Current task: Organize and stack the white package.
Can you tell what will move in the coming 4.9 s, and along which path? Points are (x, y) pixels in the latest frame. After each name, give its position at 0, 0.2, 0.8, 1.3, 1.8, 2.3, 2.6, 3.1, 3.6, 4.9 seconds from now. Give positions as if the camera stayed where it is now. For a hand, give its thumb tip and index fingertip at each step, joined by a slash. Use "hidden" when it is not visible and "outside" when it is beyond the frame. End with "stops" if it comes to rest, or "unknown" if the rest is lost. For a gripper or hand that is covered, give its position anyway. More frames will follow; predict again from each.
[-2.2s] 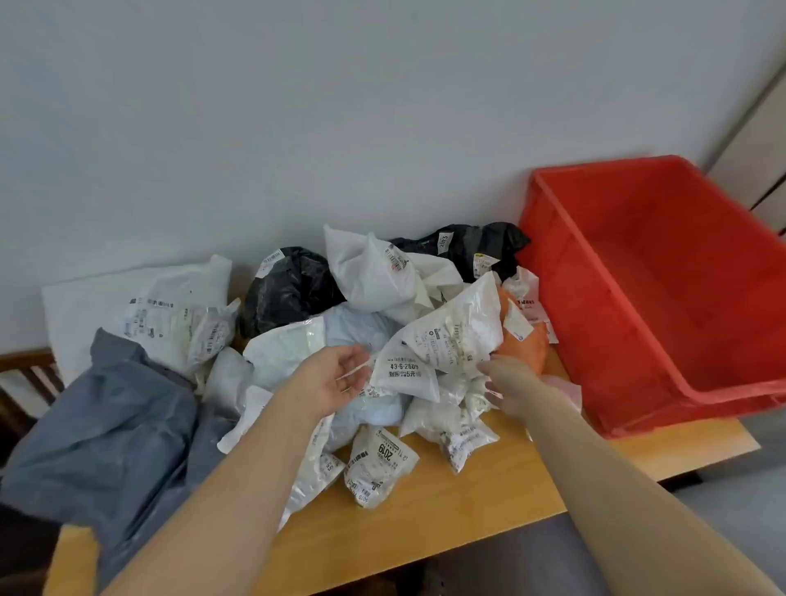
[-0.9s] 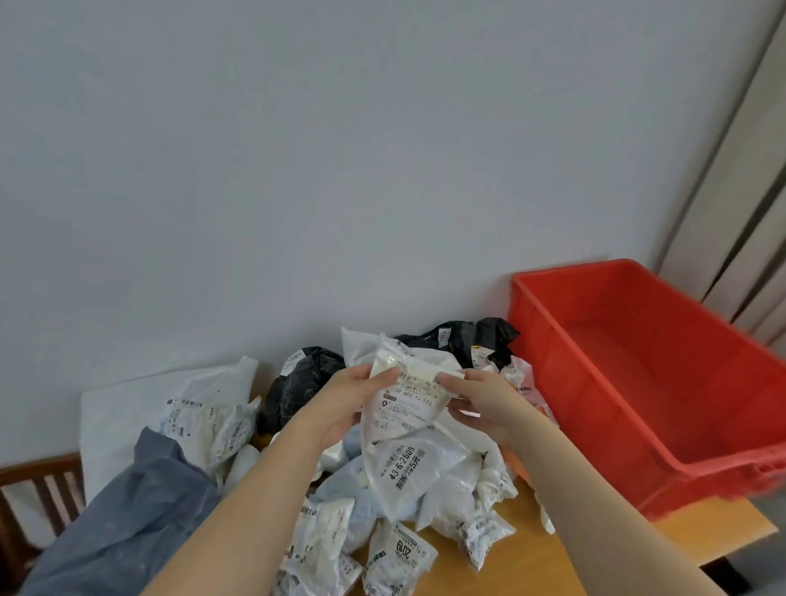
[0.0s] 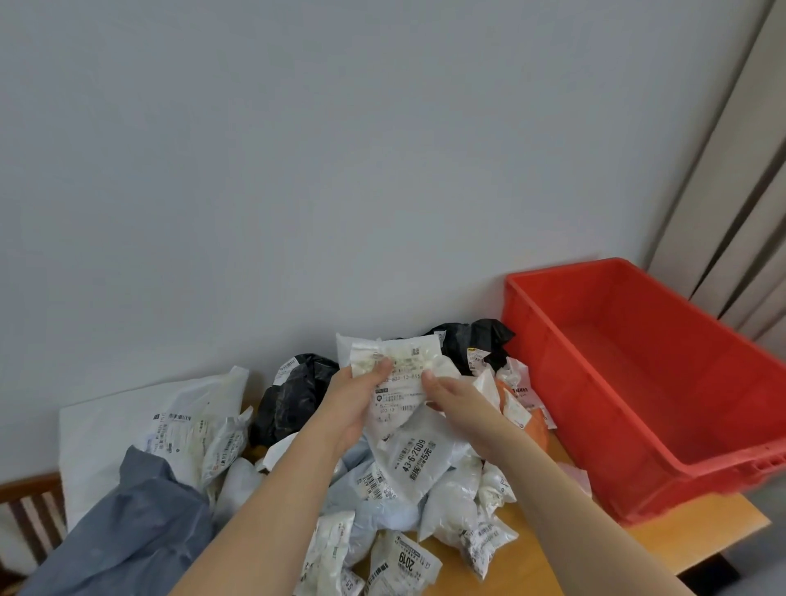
long white mailer marked 43-6-2609: (405, 415) (392, 411) (450, 474) (493, 592) outside outside outside outside outside outside
small white mailer marked 3017: (488, 541) (488, 541) (488, 541) (488, 541) (488, 541) (488, 541) (503, 524) (505, 533) stops
crumpled white mailer marked 2019: (402, 566) (402, 566) (402, 566) (402, 558) (367, 548) (381, 580) stops
left hand: (395, 363)/(396, 364) (373, 361)/(378, 361) (431, 431)/(430, 430) (435, 570)/(436, 563) (384, 552)/(388, 533) outside/(427, 582) outside/(426, 560) outside/(443, 560) outside outside
right hand: (417, 370)/(409, 392) (416, 417)/(413, 407) (459, 439)/(458, 444) (509, 564)/(496, 552) (477, 568)/(468, 560) outside/(459, 571) (504, 577)/(498, 512) (471, 592)/(451, 568) outside outside/(503, 575)

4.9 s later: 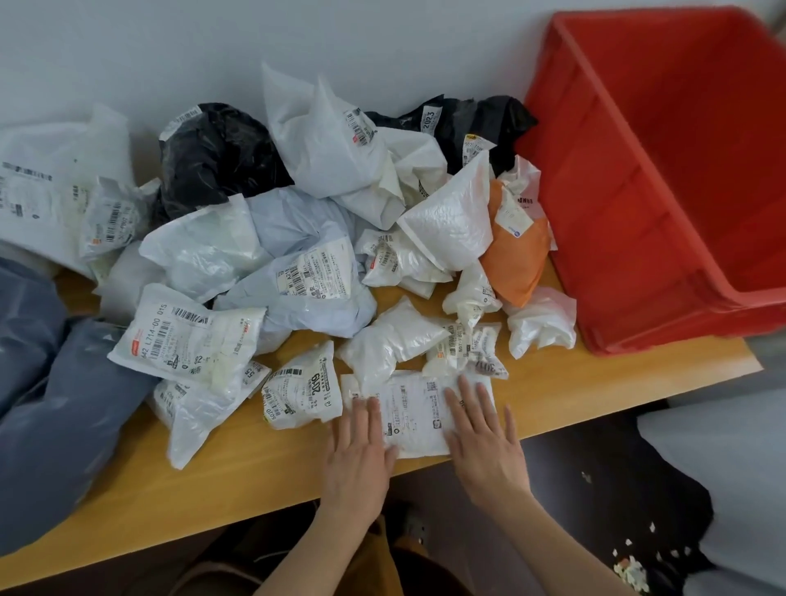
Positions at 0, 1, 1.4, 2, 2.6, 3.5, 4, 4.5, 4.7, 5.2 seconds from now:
long white mailer marked 43-6-2609: (418, 415) (419, 413) (360, 403) stops
small white mailer marked 3017: (467, 350) (468, 347) (458, 353) (458, 381) (460, 368) (467, 395) (450, 405) (458, 405) stops
left hand: (393, 474)/(366, 423) (387, 420)/(383, 392) (389, 417)/(395, 405) (443, 358)/(442, 364) (449, 371)/(443, 351) (434, 394)/(412, 372) (419, 432)/(434, 386) (434, 422)/(444, 385) (438, 443)/(438, 433) (439, 436)/(437, 393)
right hand: (448, 426)/(450, 387) (483, 353)/(515, 367) (489, 373)/(489, 379) (498, 404)/(488, 387) (501, 342)/(491, 351) (503, 388)/(492, 388) (457, 417)/(441, 382) (475, 445)/(447, 405) (483, 462)/(461, 429) (472, 426)/(469, 384)

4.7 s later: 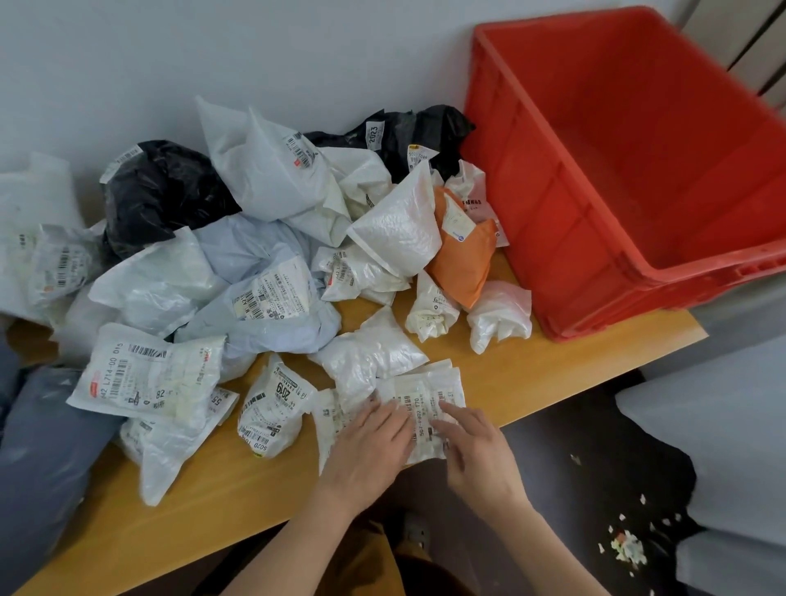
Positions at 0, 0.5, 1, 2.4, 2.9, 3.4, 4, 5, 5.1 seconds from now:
small white mailer marked 3017: (420, 408) (416, 410) (414, 415) (427, 371) stops
white mailer with blue logo marked 2009: (366, 355) (366, 355) (366, 355) (378, 360) (400, 374) (400, 412) (363, 404) (401, 408) (405, 421)
left hand: (408, 446)/(409, 435) (409, 439)/(405, 397) (384, 442)/(377, 410) (341, 372)/(341, 367) (375, 386)/(356, 369) (392, 392)/(392, 397) (375, 392)/(369, 374) (360, 386)/(363, 386) (364, 392)/(364, 399)
right hand: (454, 458)/(431, 429) (440, 424)/(435, 384) (442, 426)/(450, 384) (435, 352)/(431, 356) (426, 336)/(410, 349) (410, 347)/(403, 366) (373, 390)/(373, 387) (429, 410)/(416, 396) (437, 406)/(424, 401)

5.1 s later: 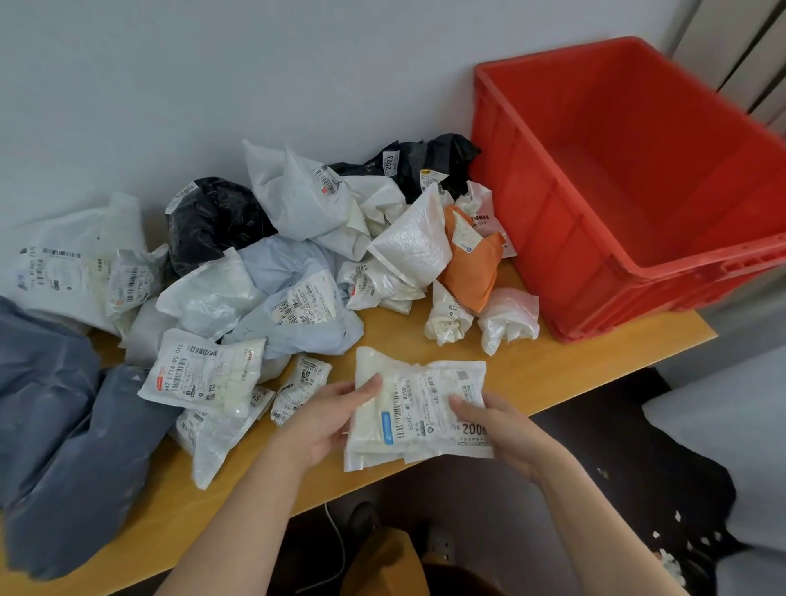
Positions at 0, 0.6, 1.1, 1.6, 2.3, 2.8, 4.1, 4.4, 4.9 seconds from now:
long white mailer marked 43-6-2609: (362, 460) (362, 460) (362, 460) (362, 460) (362, 460) (362, 460) (395, 413) (341, 386) (341, 386)
white mailer with blue logo marked 2009: (420, 406) (418, 402) (413, 396) (418, 400) (423, 410) (426, 412) (396, 368) stops
small white mailer with red logo: (447, 317) (447, 317) (447, 317) (447, 317) (447, 317) (447, 317) (447, 317) (447, 317) (438, 302)
left hand: (384, 381)/(385, 392) (413, 431)/(414, 383) (414, 424)/(410, 379) (412, 455)/(418, 436) (395, 495)/(403, 451) (400, 434)/(396, 416) (374, 394)/(356, 374) (404, 392)/(400, 354) (408, 402)/(410, 367)
right hand: (449, 395)/(438, 393) (442, 413)/(432, 385) (435, 427)/(425, 400) (455, 454)/(431, 426) (441, 449)/(425, 413) (480, 416)/(466, 387) (442, 374)/(454, 374) (448, 366)/(457, 329) (427, 347)/(423, 319)

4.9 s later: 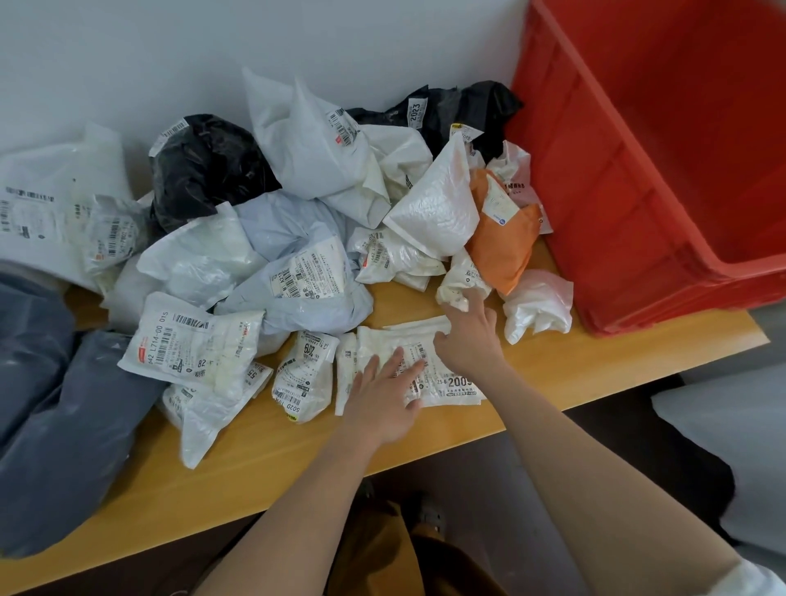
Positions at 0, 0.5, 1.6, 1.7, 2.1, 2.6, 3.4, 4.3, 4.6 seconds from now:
white mailer with blue logo marked 2009: (418, 366) (424, 423) stops
small white mailer with red logo: (462, 283) (455, 296) (416, 359) (416, 360) (419, 348) (417, 342) (430, 323) (419, 401) (414, 403)
left hand: (419, 392)/(423, 353) (398, 351)/(396, 338) (396, 346)/(400, 349) (393, 351)/(393, 351) (371, 341)/(372, 346) (376, 336)/(380, 337) (435, 352)/(381, 288) (392, 328)/(408, 329) (383, 336)/(397, 340)
right hand: (444, 332)/(442, 300) (472, 325)/(476, 308) (466, 332)/(445, 340) (466, 334)/(446, 344) (478, 335)/(470, 338) (467, 346)/(450, 360) (491, 334)/(477, 341) (457, 324)/(446, 338) (455, 333)/(445, 344)

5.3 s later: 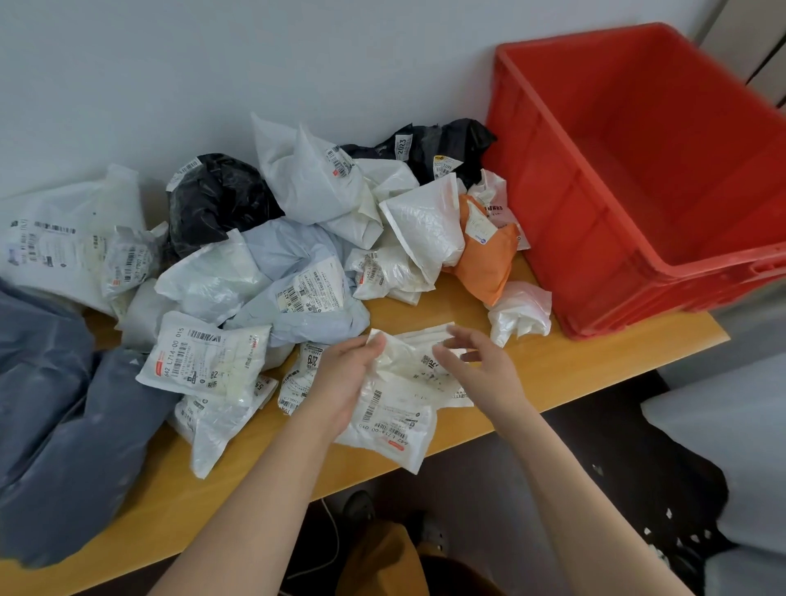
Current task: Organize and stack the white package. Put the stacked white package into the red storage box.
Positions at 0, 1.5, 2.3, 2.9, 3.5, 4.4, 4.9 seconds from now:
long white mailer marked 43-6-2609: hidden hidden hidden hidden (435, 467) (473, 294) (536, 209)
white mailer with blue logo marked 2009: (430, 340) (430, 340) (430, 340) (430, 340) (439, 417) (539, 178) (649, 34)
small white mailer with red logo: (397, 399) (414, 360) (399, 387) (393, 386) (413, 380) (478, 191) (557, 105)
left hand: (388, 338)/(394, 342) (406, 360)/(386, 325) (383, 412)/(381, 405) (403, 408)/(401, 419) (416, 387)/(414, 383) (433, 171)/(476, 197) (516, 84)/(565, 101)
right hand: (435, 344)/(441, 330) (440, 362)/(435, 322) (451, 402)/(439, 390) (403, 386)/(410, 313) (424, 389)/(435, 377) (544, 173)/(535, 160) (632, 88)/(600, 94)

